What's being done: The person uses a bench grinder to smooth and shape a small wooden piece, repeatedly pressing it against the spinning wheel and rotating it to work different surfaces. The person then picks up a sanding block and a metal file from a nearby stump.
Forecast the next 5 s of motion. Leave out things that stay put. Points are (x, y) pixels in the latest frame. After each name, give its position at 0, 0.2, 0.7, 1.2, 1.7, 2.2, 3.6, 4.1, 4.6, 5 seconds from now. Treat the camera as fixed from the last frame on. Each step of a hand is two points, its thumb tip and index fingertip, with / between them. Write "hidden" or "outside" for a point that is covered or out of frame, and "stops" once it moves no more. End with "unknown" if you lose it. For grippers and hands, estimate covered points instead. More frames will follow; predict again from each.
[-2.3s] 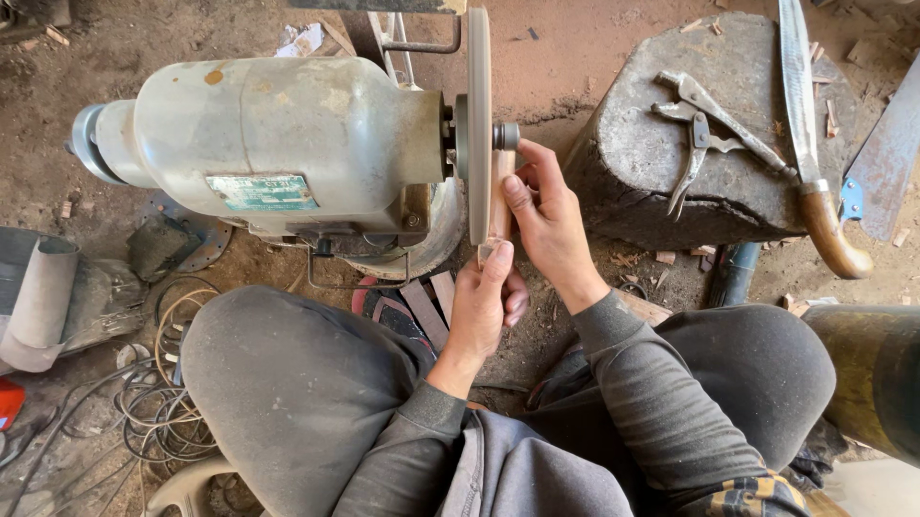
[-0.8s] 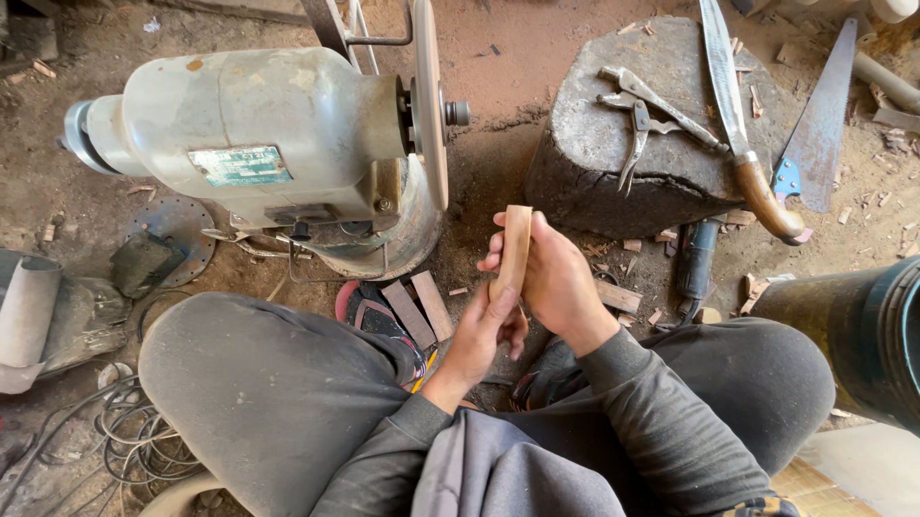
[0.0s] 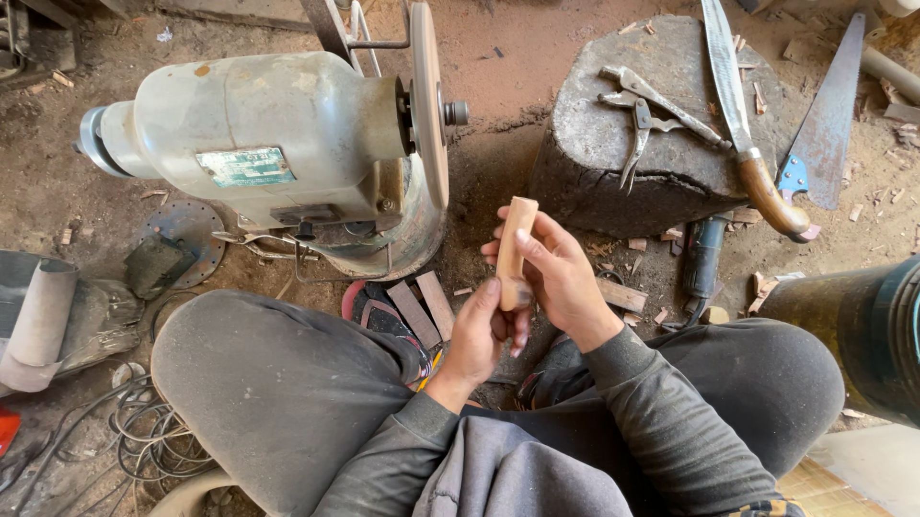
curved wooden handle piece: (515, 251) (522, 263) (525, 251) (528, 249) (473, 284) (474, 271) (421, 215) (429, 212) (423, 213) (431, 218)
left hand: (487, 279)/(522, 296) (488, 279)/(520, 310) (512, 281)/(523, 283) (518, 286)/(520, 280) (449, 248)/(464, 221) (446, 261)/(477, 249) (392, 211)/(389, 196) (401, 211)/(401, 200) (391, 206)/(391, 194) (402, 222)/(401, 212)
right hand: (520, 234)/(503, 212) (522, 242)/(515, 234) (509, 226)/(519, 234) (523, 211)/(539, 231) (512, 238)/(497, 218) (492, 247)/(498, 217) (457, 205)/(467, 201) (464, 192)/(476, 190) (456, 199)/(468, 197) (467, 194)/(473, 192)

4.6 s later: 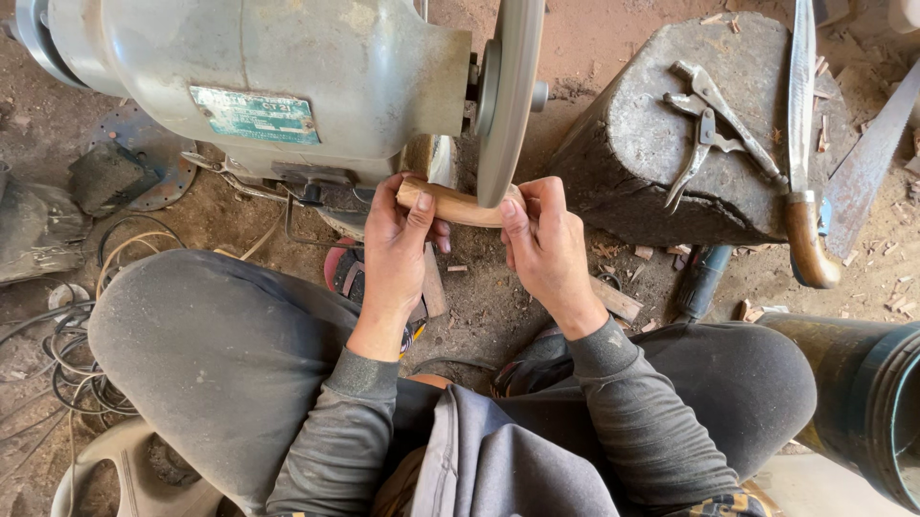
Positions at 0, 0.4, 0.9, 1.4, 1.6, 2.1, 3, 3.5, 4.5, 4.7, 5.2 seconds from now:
curved wooden handle piece: (459, 208) (467, 216) (469, 227) (478, 219) (473, 211) (463, 212) (460, 217) (465, 239) (491, 237) stops
left hand: (425, 194)/(422, 174) (435, 216)/(430, 199) (438, 237)/(433, 227) (452, 232)/(440, 208) (448, 212)/(437, 185) (437, 213)/(426, 189) (425, 214)/(421, 193) (440, 251)/(428, 229) (477, 271)/(461, 258) (468, 265)/(454, 252) (479, 276)/(457, 257)
right hand: (505, 202)/(514, 200) (517, 198)/(521, 194) (508, 185)/(517, 179) (538, 200)/(526, 190) (531, 199)/(524, 190) (519, 200)/(513, 193) (509, 203)/(514, 199) (521, 212)/(509, 203) (520, 169)/(518, 173) (522, 169)/(520, 178) (528, 168)/(522, 175)

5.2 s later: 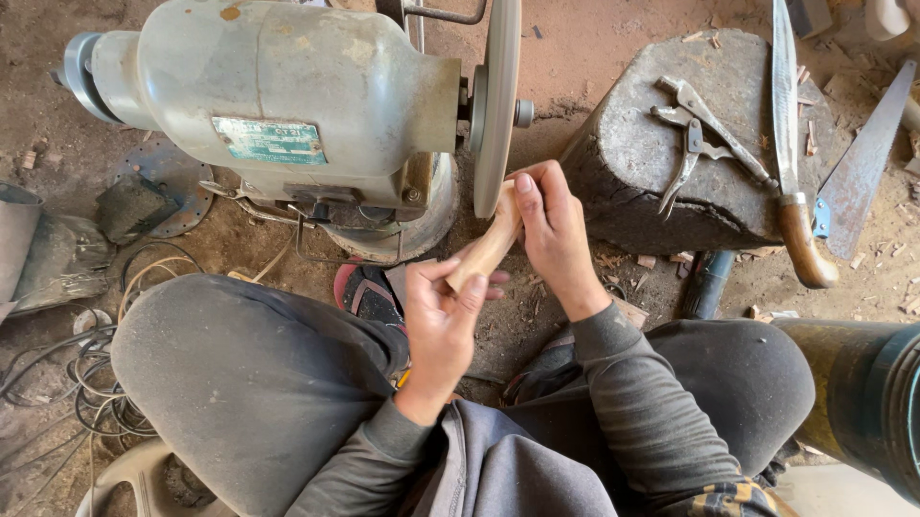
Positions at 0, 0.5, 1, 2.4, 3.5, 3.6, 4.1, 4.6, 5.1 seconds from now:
curved wooden handle piece: (489, 244) (518, 257) (511, 244) (457, 228) (478, 305) (467, 309) (549, 255) (519, 211) (507, 231)
left hand: (478, 281)/(457, 264) (523, 309)/(494, 291) (523, 292)/(501, 273) (431, 231)/(423, 214) (512, 325)/(511, 281) (496, 323)/(497, 277) (513, 304)/(509, 267) (486, 254)/(478, 231) (466, 244)/(470, 217)
right hand: (521, 177)/(516, 184) (545, 193)/(524, 196) (522, 173)/(521, 191) (509, 203)/(512, 205) (524, 334)/(548, 291) (512, 346)/(531, 306) (559, 272)/(594, 213) (534, 205)/(557, 156) (514, 232)/(553, 198)

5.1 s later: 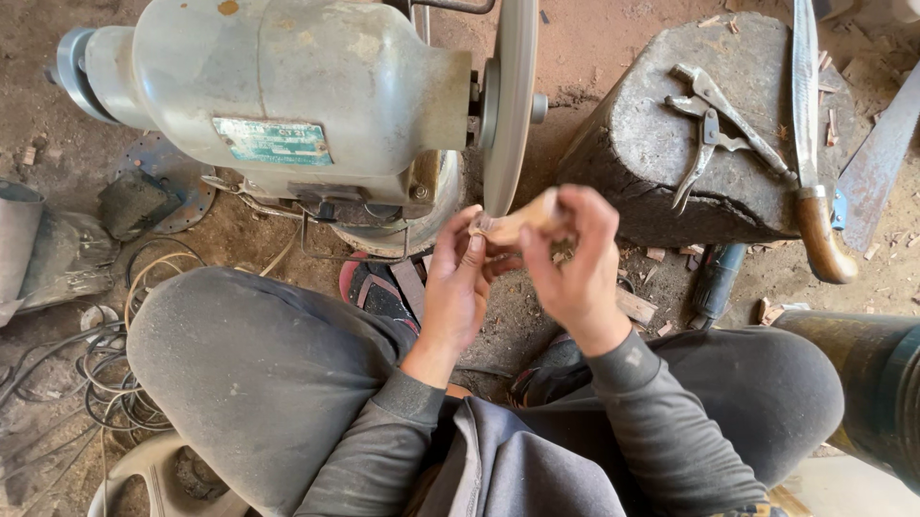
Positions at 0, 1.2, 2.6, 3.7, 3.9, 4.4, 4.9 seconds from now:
curved wooden handle piece: (517, 223) (490, 240) (482, 228) (476, 227) (476, 227) (490, 239) (488, 234)
left hand: (475, 235)/(478, 207) (455, 228)/(459, 220) (444, 213)/(455, 215) (437, 207)/(448, 212) (436, 206)/(447, 213) (462, 247)/(457, 229) (455, 236)/(453, 220)
right hand: (526, 224)/(568, 188) (541, 245)/(533, 225) (531, 208)/(528, 200) (526, 210)/(524, 209) (526, 216)/(523, 214) (540, 223)/(533, 198) (534, 210)/(530, 196)

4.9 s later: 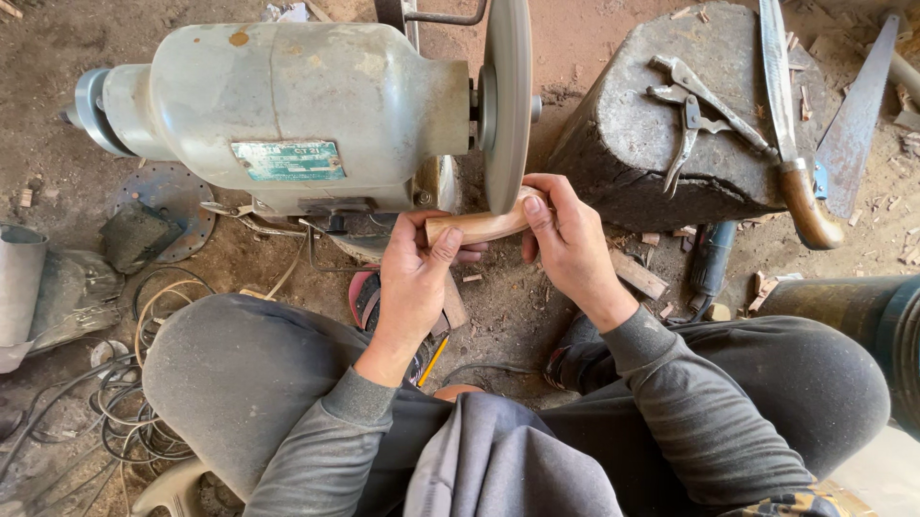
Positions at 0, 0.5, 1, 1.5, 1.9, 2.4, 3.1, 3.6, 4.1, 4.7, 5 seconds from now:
curved wooden handle piece: (484, 225) (476, 223) (491, 246) (496, 238) (488, 240) (490, 234) (478, 236) (491, 242) (498, 243) (507, 253) (541, 249)
left hand: (452, 229)/(448, 215) (438, 216)/(441, 212) (473, 273)/(450, 246) (498, 274)/(464, 240) (489, 265)/(459, 238) (485, 259)/(456, 237) (467, 253)/(442, 231) (497, 273)/(465, 243) (508, 277)/(473, 244) (512, 292)/(484, 264) (556, 323)/(524, 274)
right hand: (526, 197)/(521, 185) (518, 198)/(515, 192) (535, 231)/(525, 199) (531, 207)/(522, 184) (526, 209)/(519, 192) (528, 206)/(530, 186) (519, 212)/(520, 198) (523, 213)/(516, 192) (530, 209)/(520, 188) (534, 223)/(535, 182) (549, 214)/(543, 177)

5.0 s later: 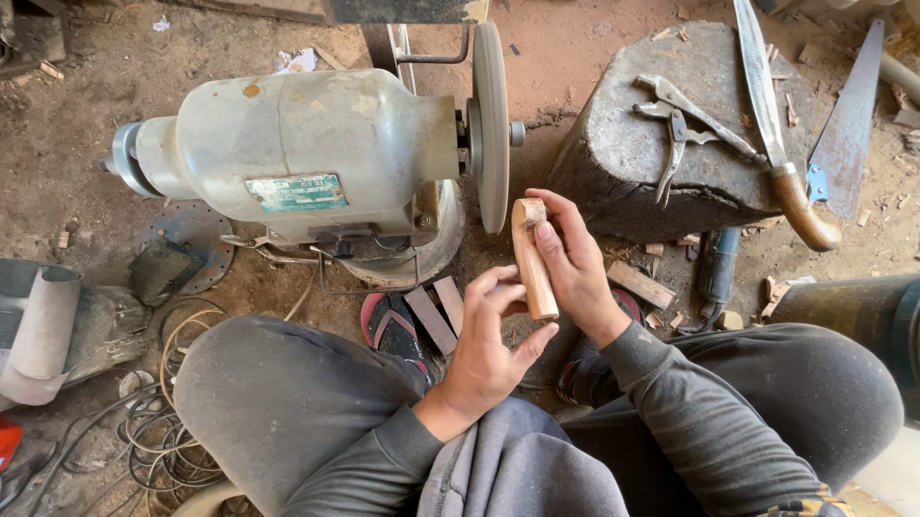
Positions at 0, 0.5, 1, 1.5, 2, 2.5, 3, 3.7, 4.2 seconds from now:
curved wooden handle piece: (533, 260) (522, 253) (516, 242) (547, 264) (534, 249) (492, 249) (485, 242) (480, 249) (489, 241)
left hand: (551, 329)/(518, 284) (534, 295)/(545, 298) (523, 281)/(536, 284) (521, 297)/(548, 326) (532, 284)/(508, 263) (462, 255)/(459, 245) (451, 240)/(456, 230) (443, 242)/(453, 231) (454, 241)/(455, 229)
right hand: (539, 227)/(532, 193) (523, 212)/(519, 184) (516, 203)/(514, 175) (570, 224)/(556, 191) (561, 220)/(560, 183) (533, 235)/(533, 210) (519, 231)/(529, 213) (512, 254)/(526, 230) (525, 234)/(532, 212)

